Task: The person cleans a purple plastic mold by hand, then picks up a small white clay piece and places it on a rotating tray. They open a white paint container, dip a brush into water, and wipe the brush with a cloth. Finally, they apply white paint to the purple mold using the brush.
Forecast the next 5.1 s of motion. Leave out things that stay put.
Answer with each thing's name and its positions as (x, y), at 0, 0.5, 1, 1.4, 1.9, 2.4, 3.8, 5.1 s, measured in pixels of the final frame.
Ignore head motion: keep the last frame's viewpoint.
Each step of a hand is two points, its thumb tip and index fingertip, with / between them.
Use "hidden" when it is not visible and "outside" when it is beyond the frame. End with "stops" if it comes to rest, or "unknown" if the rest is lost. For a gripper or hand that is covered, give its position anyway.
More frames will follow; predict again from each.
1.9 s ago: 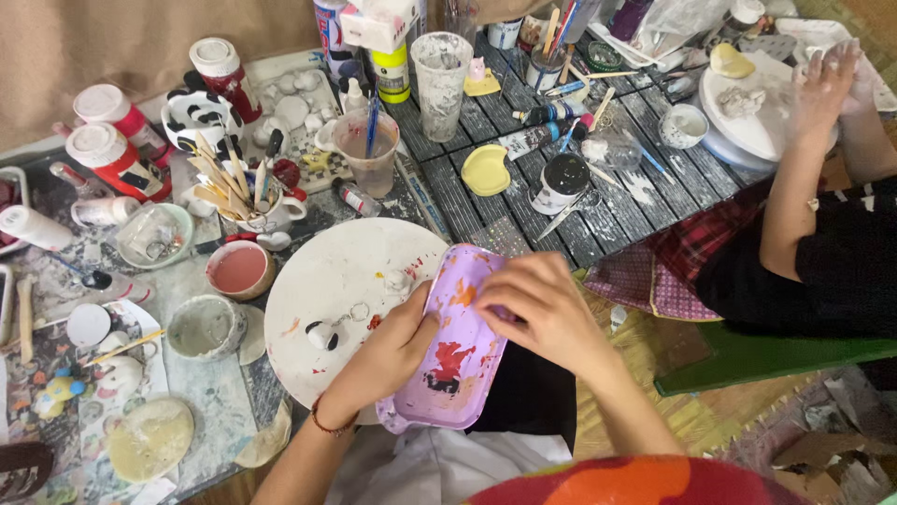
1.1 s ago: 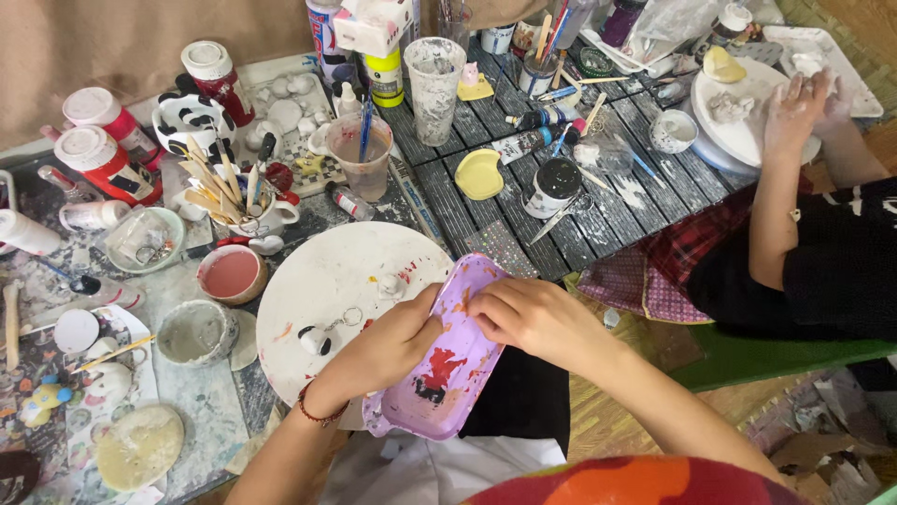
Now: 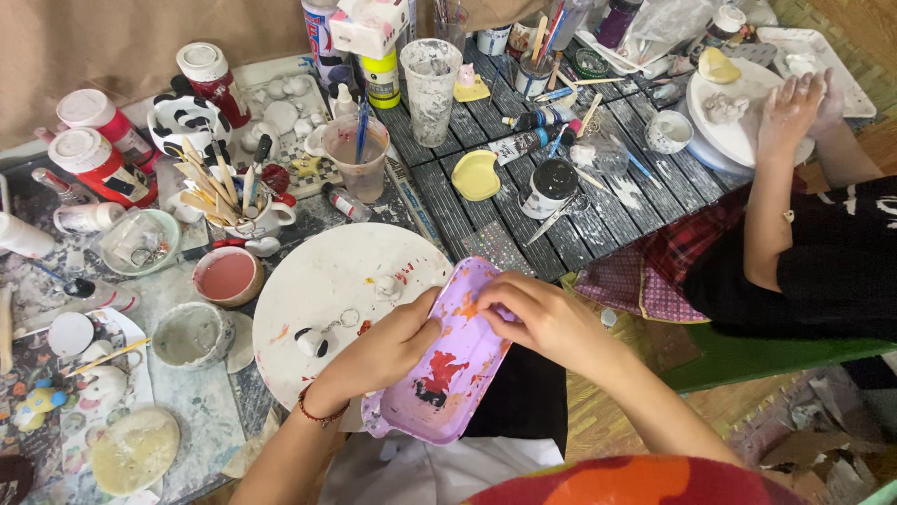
purple plastic mold: (451, 353) (449, 355) (453, 354) (454, 353) (456, 354) (460, 359) (476, 343) (484, 334)
left hand: (440, 324)/(450, 298) (441, 323)/(458, 297) (443, 323)/(462, 298) (443, 326)/(459, 301) (446, 327)/(461, 301) (446, 330)/(462, 309) (455, 331)/(455, 293) (461, 331)/(458, 294)
right hand: (487, 320)/(487, 306) (490, 327)/(479, 307) (483, 325)/(487, 312) (490, 320)/(495, 304) (487, 319)/(492, 307) (495, 316)/(498, 299) (489, 303)/(497, 288) (487, 301)/(493, 289)

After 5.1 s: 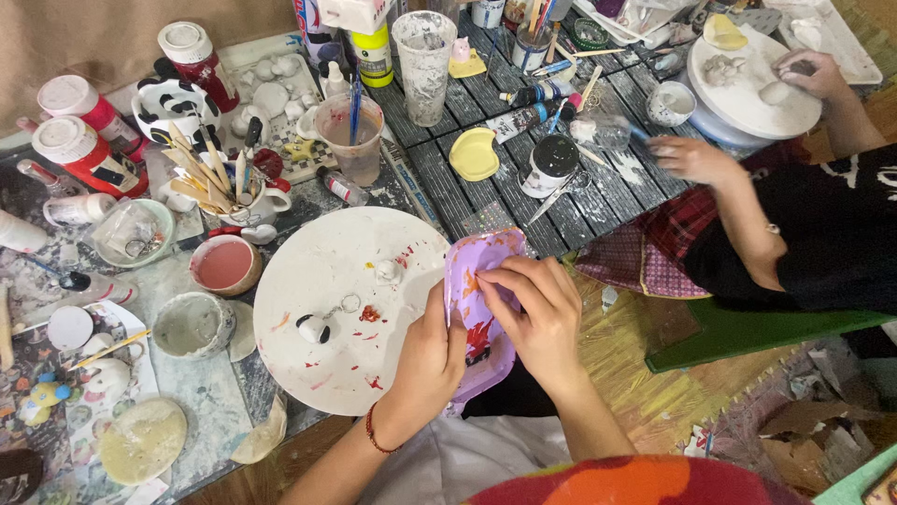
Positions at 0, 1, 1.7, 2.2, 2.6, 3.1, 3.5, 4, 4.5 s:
purple plastic mold: (481, 320) (486, 318) (485, 318) (489, 316) (487, 317) (478, 328) (314, 346) (287, 368) (291, 359)
left hand: (457, 317)/(454, 280) (462, 325)/(463, 289) (461, 323)/(459, 287) (467, 325)/(466, 286) (463, 322)/(460, 284) (451, 320)/(455, 295) (277, 355)/(272, 319) (247, 370)/(251, 336) (257, 363)/(257, 330)
right hand: (483, 286)/(489, 274) (490, 293)/(498, 282) (494, 291)/(505, 281) (494, 294)/(502, 280) (494, 297)/(502, 286) (499, 306)/(510, 299) (439, 307)/(448, 299) (371, 323)/(368, 304) (377, 314)/(374, 293)

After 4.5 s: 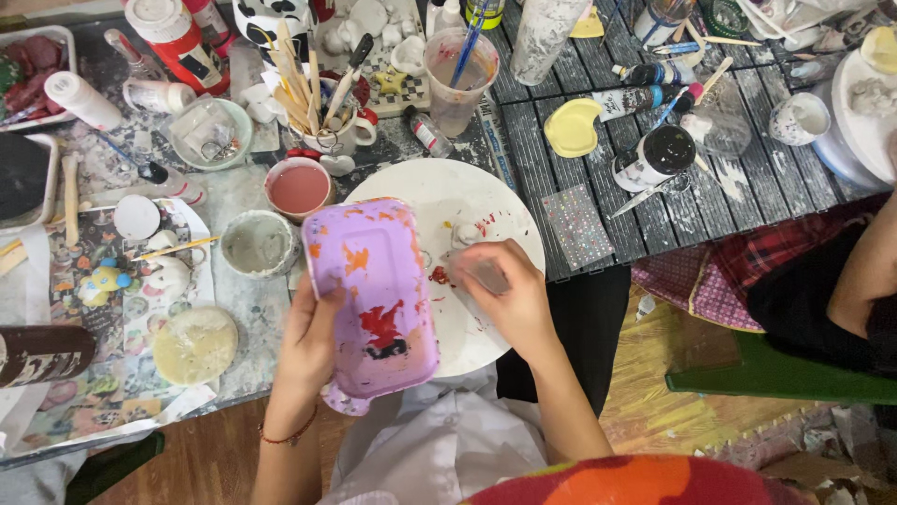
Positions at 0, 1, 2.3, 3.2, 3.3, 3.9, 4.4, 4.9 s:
purple plastic mold: (370, 299) (468, 307) (519, 328) stops
left hand: (338, 295)/(343, 262) (448, 299)/(451, 270) (497, 326)/(493, 294) stops
right hand: (466, 278)/(470, 257) (503, 293)/(502, 259) (527, 312)/(533, 288) stops

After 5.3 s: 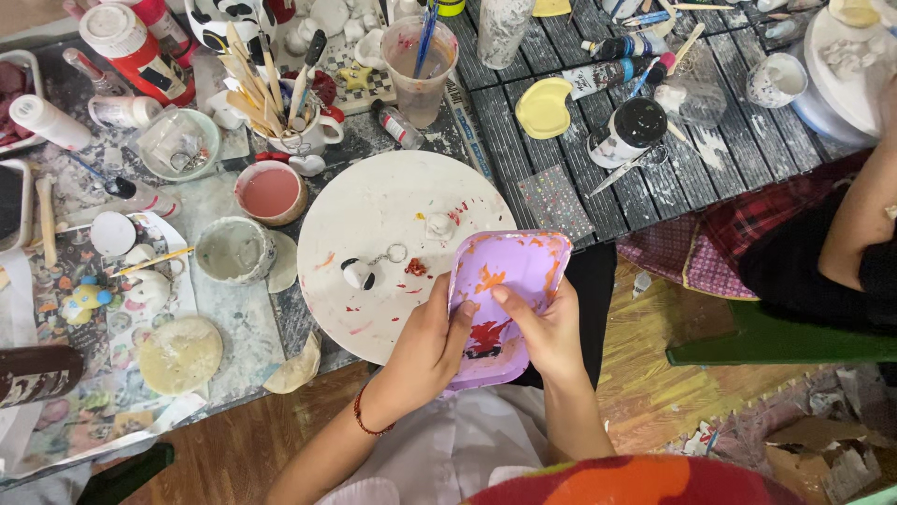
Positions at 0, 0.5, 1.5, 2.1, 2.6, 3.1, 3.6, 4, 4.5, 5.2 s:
purple plastic mold: (498, 309) (495, 303) (486, 311) (484, 315) (390, 265) (417, 263) (466, 290) (495, 270) (482, 291) (476, 298)
left hand: (470, 309)/(467, 280) (469, 301)/(468, 270) (473, 305)/(482, 265) (470, 306)/(482, 269) (367, 270)/(359, 226) (398, 276)/(376, 218) (453, 286)/(473, 232) (383, 254)/(431, 201) (434, 251)/(443, 233) (443, 266)/(460, 248)
right hand: (498, 292)/(505, 267) (495, 280)/(525, 235) (513, 288)/(510, 278) (514, 286)/(522, 278) (470, 271)/(482, 260) (473, 282)/(479, 264) (521, 297)/(577, 233) (517, 262)/(580, 218) (498, 298)/(501, 260) (480, 301)/(501, 283)

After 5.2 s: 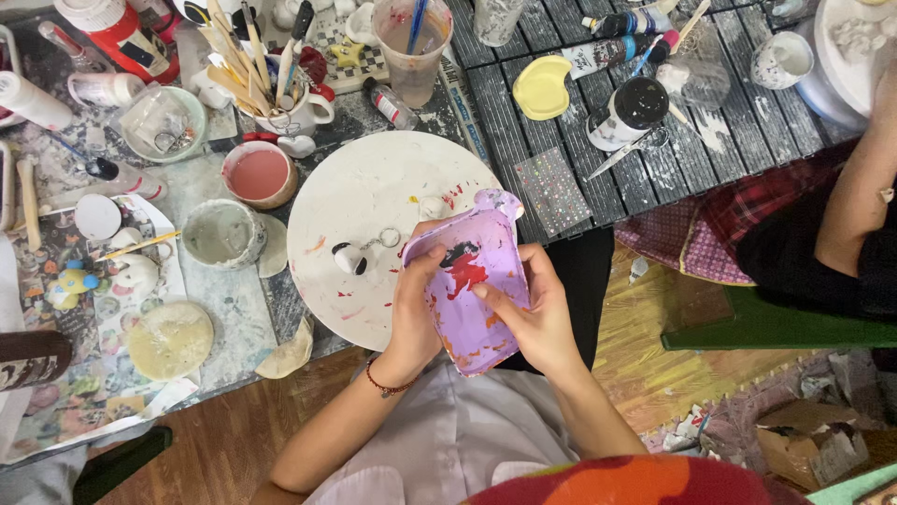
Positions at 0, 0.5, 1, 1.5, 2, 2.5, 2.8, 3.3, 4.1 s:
purple plastic mold: (472, 285) (467, 282) (464, 282) (461, 283) (454, 283) (460, 285) stops
left hand: (438, 252)/(456, 234) (432, 256)/(451, 232) (433, 260)/(447, 234) (429, 265)/(445, 232) (425, 258)/(436, 217) (442, 252)/(454, 218) (438, 250)/(453, 223) (439, 254)/(453, 223) (455, 284)/(460, 234)
right hand: (477, 288)/(498, 269) (470, 293)/(497, 271) (467, 289)/(489, 266) (471, 288)/(489, 269) (469, 283)/(493, 258) (473, 286)/(473, 275) (484, 278)/(492, 263) (481, 271)/(487, 262) (476, 282)/(482, 272)

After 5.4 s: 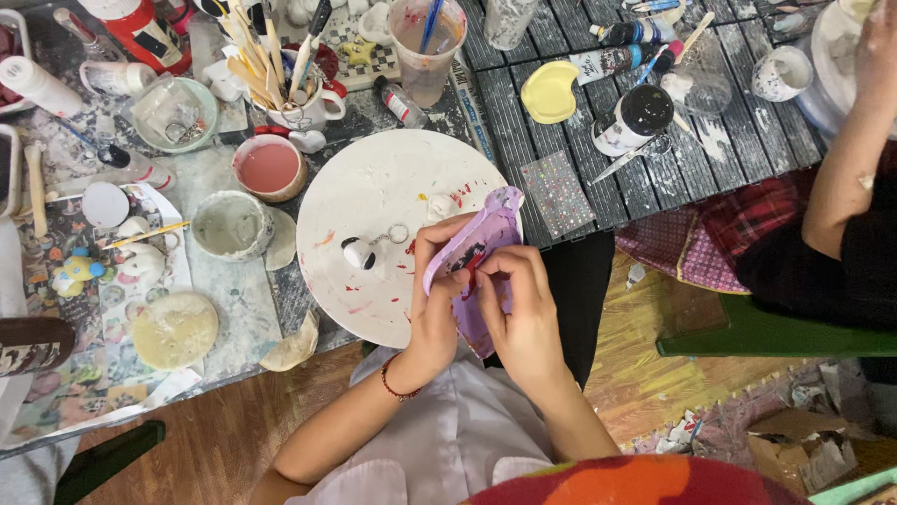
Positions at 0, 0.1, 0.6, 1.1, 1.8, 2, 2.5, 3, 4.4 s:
purple plastic mold: (476, 275) (476, 274) (477, 274) (479, 265) (472, 266) (475, 263) (452, 249) (287, 262) (289, 273)
left hand: (460, 277)/(466, 227) (458, 274)/(465, 227) (452, 263)/(468, 231) (459, 262)/(472, 217) (440, 244)/(457, 204) (440, 243)/(457, 202) (401, 232)/(414, 203) (201, 247)/(222, 208) (207, 252)/(242, 209)
right hand: (482, 277)/(491, 265) (482, 278)/(491, 266) (478, 280)/(489, 275) (486, 266)/(493, 255) (483, 289)/(494, 278) (489, 292)/(499, 283) (496, 291)/(504, 286) (443, 236)/(456, 225) (417, 260)/(418, 246)

